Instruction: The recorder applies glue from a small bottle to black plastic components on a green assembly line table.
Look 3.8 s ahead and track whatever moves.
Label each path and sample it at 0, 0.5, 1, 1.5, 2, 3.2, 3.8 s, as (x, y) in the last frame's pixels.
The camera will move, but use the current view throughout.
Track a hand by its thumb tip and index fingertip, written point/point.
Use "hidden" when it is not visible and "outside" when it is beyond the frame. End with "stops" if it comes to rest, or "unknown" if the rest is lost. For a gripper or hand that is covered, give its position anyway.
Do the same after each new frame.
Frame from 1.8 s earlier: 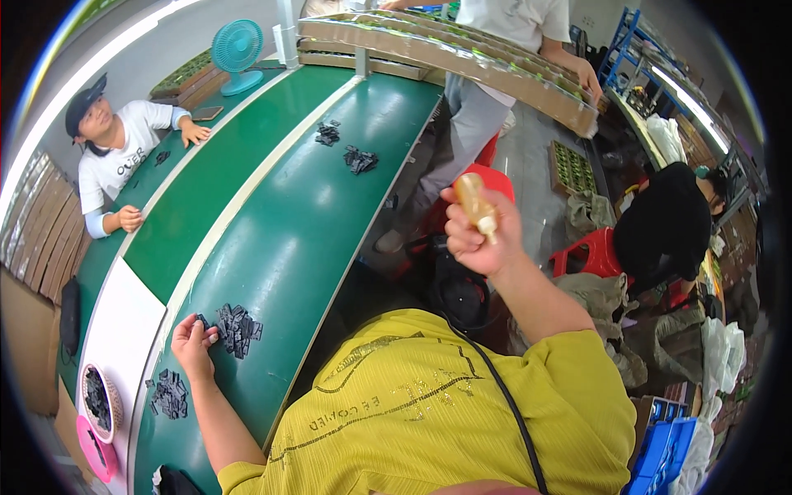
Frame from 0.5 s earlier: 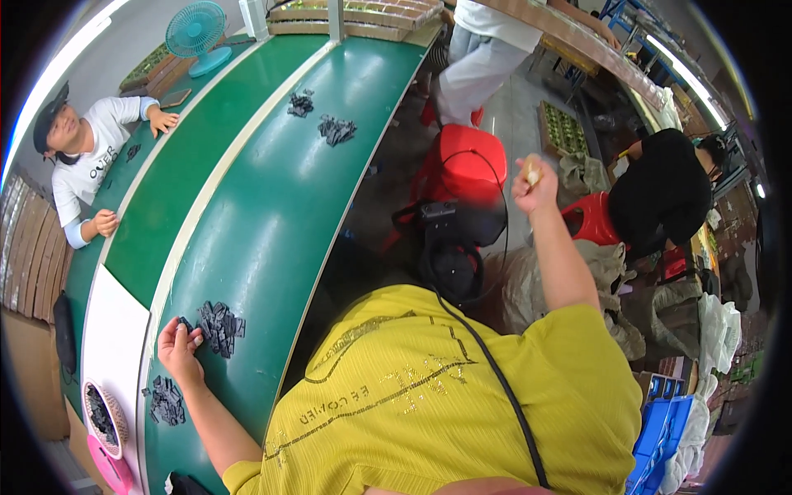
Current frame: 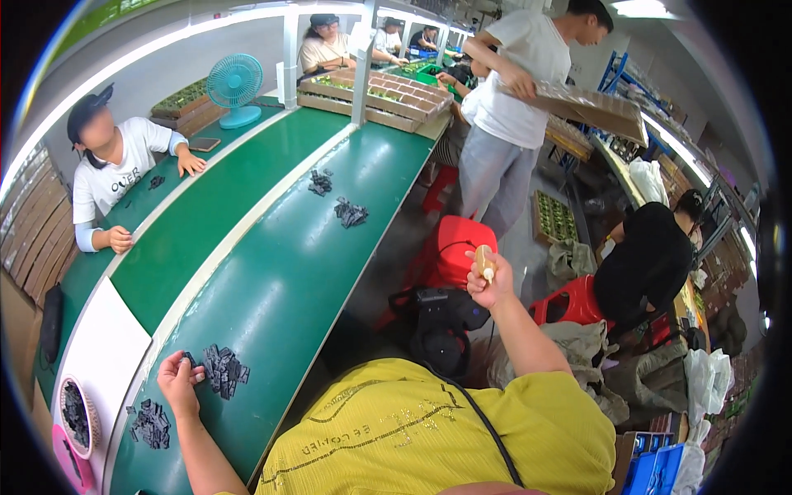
small glue bottle with amber liquid: (485, 262) (414, 243) (235, 258) (219, 267) (217, 261) (248, 258) (194, 273)
small black plastic piece: (189, 360) (174, 347) (159, 333) (132, 338) (126, 333) stops
left hand: (183, 358)/(181, 352) (186, 356)/(183, 348) (156, 333)/(153, 330) (131, 340)/(129, 343) (205, 354)/(196, 361) (220, 364)/(204, 352) (221, 343)/(212, 351)
right hand: (487, 250)/(470, 253) (418, 231)/(384, 234) (231, 245)/(211, 261) (212, 258)/(199, 271) (212, 254)/(198, 269) (243, 246)/(226, 262) (189, 261)/(179, 280)

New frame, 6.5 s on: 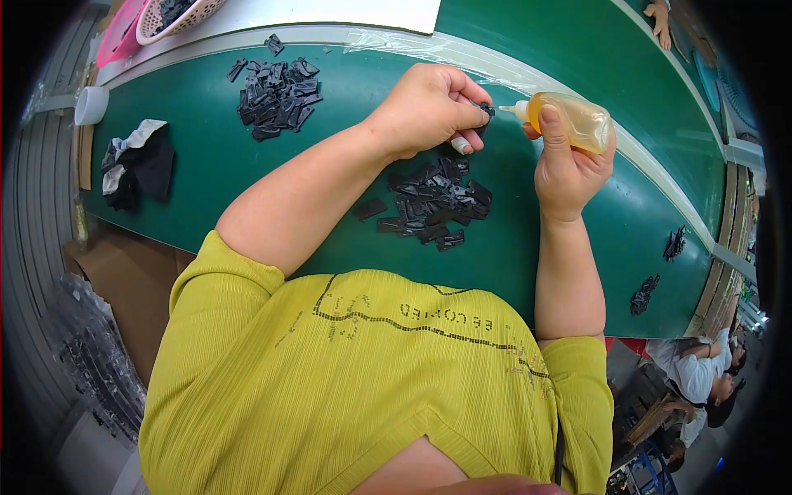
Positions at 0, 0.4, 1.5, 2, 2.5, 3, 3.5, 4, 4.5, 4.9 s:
small glue bottle with amber liquid: (567, 121) (565, 119) (564, 124) (560, 122) (592, 112) (582, 106) (579, 108) (580, 123) (567, 121) (563, 120)
small black plastic piece: (485, 113) (483, 112) (483, 118) (483, 118) (455, 59) outside stops
small black plastic piece: hidden hidden hidden hidden hidden hidden (485, 147) (477, 117) stops
left hand: (487, 116)/(486, 107) (485, 118)/(486, 107) (485, 113)/(486, 105) (485, 113)/(485, 106) (458, 57)/(452, 51) (449, 129)/(435, 114) (472, 142)/(463, 132) (470, 119)/(478, 105) (476, 127)/(482, 110) (475, 126)/(481, 111)
right hand: (547, 112)/(566, 104) (545, 112)/(562, 105) (549, 117)/(559, 103) (547, 114)/(555, 104) (596, 102)/(589, 97) (582, 94)/(578, 89) (581, 99)/(575, 93) (574, 113)/(568, 105) (551, 113)/(562, 104) (545, 111)/(560, 103)

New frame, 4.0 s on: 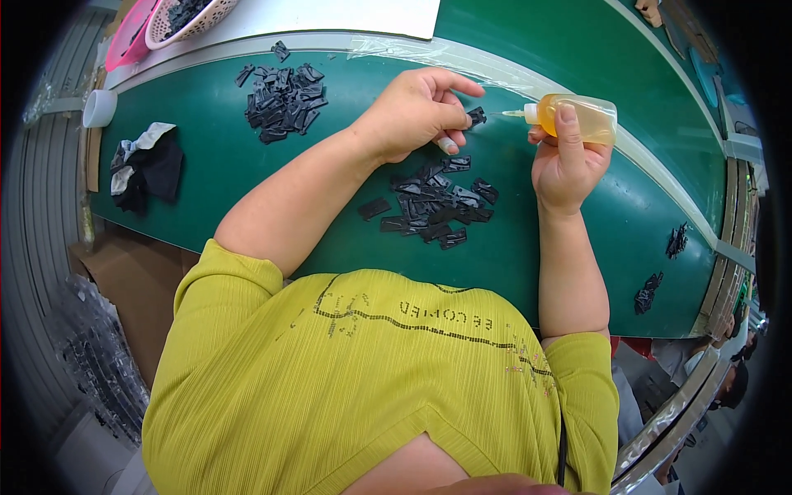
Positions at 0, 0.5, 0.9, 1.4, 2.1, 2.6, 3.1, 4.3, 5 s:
small glue bottle with amber liquid: (574, 119) (562, 118) (558, 117) (561, 126) (549, 124) (570, 119) (570, 114) (543, 121) (549, 127)
small black plastic piece: (475, 118) (477, 121) (477, 121) (475, 121) (475, 121) (443, 66) (382, 1) stops
left hand: (469, 120)/(476, 106) (475, 127)/(481, 112) (474, 127)/(480, 112) (471, 121)/(476, 107) (472, 122)/(475, 108) (444, 72)/(437, 57) (442, 76)/(425, 68) (465, 131)/(465, 119) (462, 122)/(464, 116)
right hand: (569, 110)/(563, 103) (546, 111)/(557, 102) (540, 109)/(555, 101) (551, 120)/(555, 109) (532, 121)/(544, 102) (571, 112)/(570, 103) (564, 105)/(562, 96) (524, 115)/(538, 104) (540, 120)/(543, 108)

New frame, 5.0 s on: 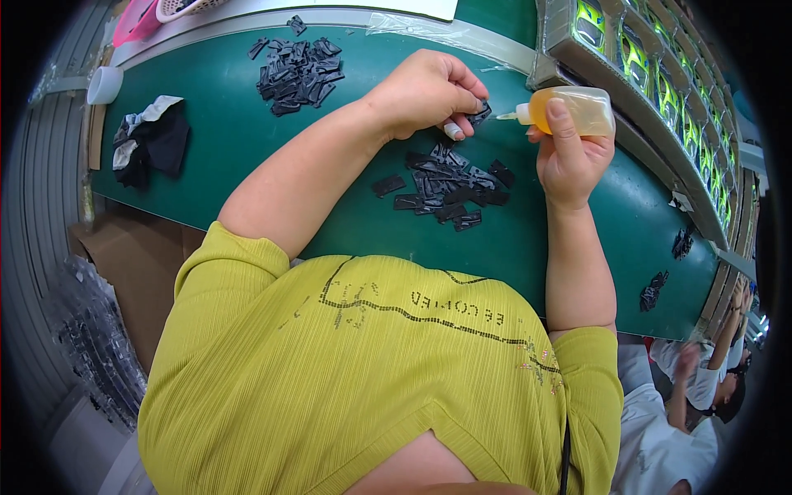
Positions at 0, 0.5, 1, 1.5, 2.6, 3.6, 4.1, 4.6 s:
small glue bottle with amber liquid: (569, 113) (553, 111) (583, 99) (578, 102) (582, 108) (571, 110) (564, 116) (559, 116)
small black plastic piece: (479, 111) (481, 113) (479, 110) outside stops
left hand: (481, 103)/(481, 98) (482, 106)/(482, 99) (484, 103)/(483, 96) (455, 37)/(436, 21) (487, 110)/(487, 87) (487, 121)/(488, 97) stops
right hand: (561, 104)/(563, 94) (535, 108)/(550, 88) (577, 93)/(577, 86) (575, 91)/(573, 85) (575, 99)/(572, 90) (558, 102)/(569, 92) (548, 114)/(559, 95) (539, 115)/(552, 96)

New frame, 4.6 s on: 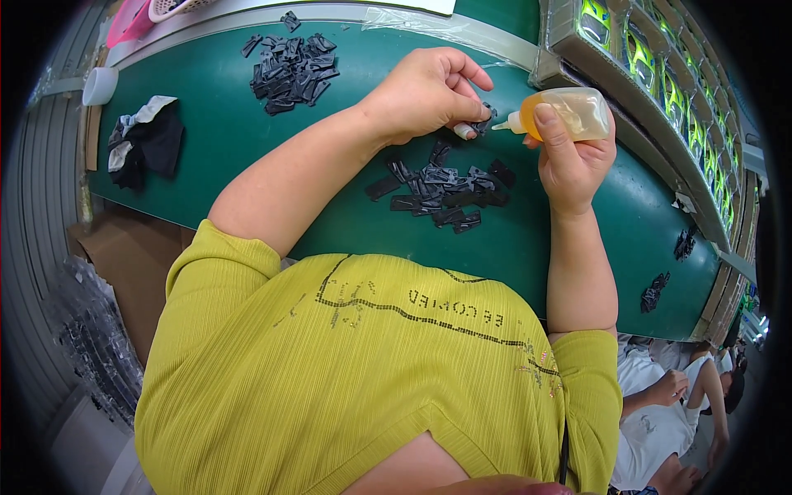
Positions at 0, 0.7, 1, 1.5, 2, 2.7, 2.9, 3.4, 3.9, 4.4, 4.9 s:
small glue bottle with amber liquid: (562, 115) (585, 105) (588, 97) (599, 103) (587, 117) (576, 114) (574, 114) (585, 117) (572, 120) (594, 106) (595, 104)
small black plastic piece: (484, 119) outside hidden hidden hidden hidden hidden hidden hidden hidden hidden
small black plastic piece: hidden hidden hidden (496, 137) (488, 118) (490, 124) (490, 125) (489, 124) (489, 124) (486, 120) outside
left hand: (485, 113)/(485, 90) outside (497, 159)/(488, 139) (491, 137)/(498, 121) (490, 117)/(496, 97) (491, 127)/(496, 104) (490, 127)/(496, 102) unknown
right hand: (541, 113)/(555, 94) (581, 96)/(580, 89) (588, 88)/(583, 81) (600, 95)/(593, 85) (576, 107)/(573, 99) (556, 107)/(573, 96) (553, 107)/(570, 96) (574, 113)/(579, 102) (551, 120)/(566, 96) (583, 99)/(589, 89) (595, 95)/(591, 89)

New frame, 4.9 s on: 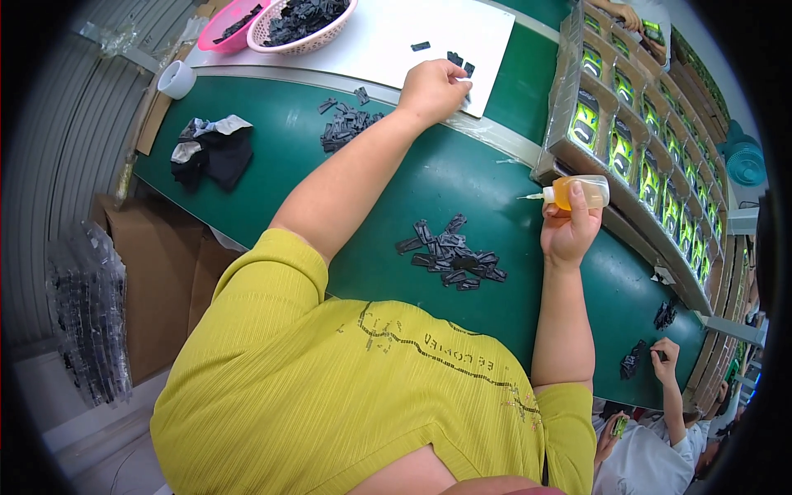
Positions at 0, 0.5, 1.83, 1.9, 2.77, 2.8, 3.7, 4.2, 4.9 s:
small glue bottle with amber liquid: (578, 193) (574, 190) (568, 192) (566, 191) (558, 192) (558, 192) (553, 197) (550, 193) (576, 189)
small black plastic piece: hidden hidden (495, 191) (498, 191) (498, 195) (498, 195) (497, 195) (498, 192) (459, 67)
left hand: (471, 88)/(464, 79) (431, 71)/(442, 59) (496, 195)/(496, 181) (496, 195)/(497, 180) (495, 199)/(497, 188) (495, 199)/(497, 188) (496, 194)/(496, 185) (497, 192)/(497, 183) (471, 80)/(455, 79)
right hand: (578, 186)/(577, 181) (572, 184)/(572, 178) (565, 186)/(564, 180) (560, 184)/(564, 178) (543, 185)/(556, 180) (543, 184)/(555, 181) (539, 195)/(551, 181) (536, 189)/(547, 179) (573, 180)/(572, 175)

